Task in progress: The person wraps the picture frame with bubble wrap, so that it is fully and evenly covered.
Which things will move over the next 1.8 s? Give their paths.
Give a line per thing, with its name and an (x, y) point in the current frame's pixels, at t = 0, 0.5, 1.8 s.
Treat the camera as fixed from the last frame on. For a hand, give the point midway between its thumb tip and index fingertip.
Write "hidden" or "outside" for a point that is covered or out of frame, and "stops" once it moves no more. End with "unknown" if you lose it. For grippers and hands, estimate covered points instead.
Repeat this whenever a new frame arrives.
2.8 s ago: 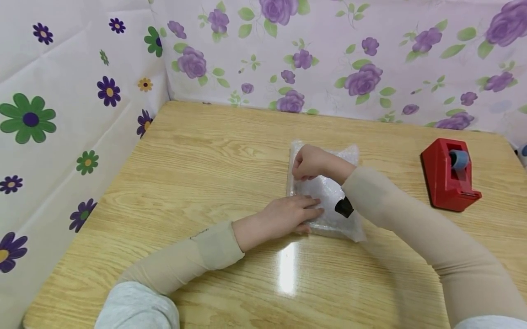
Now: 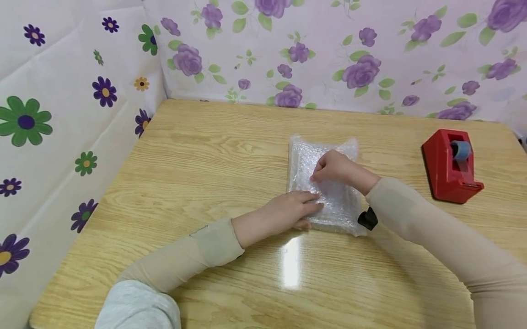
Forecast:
left hand: (313, 215) (312, 209) (303, 190)
right hand: (310, 180) (309, 180) (322, 178)

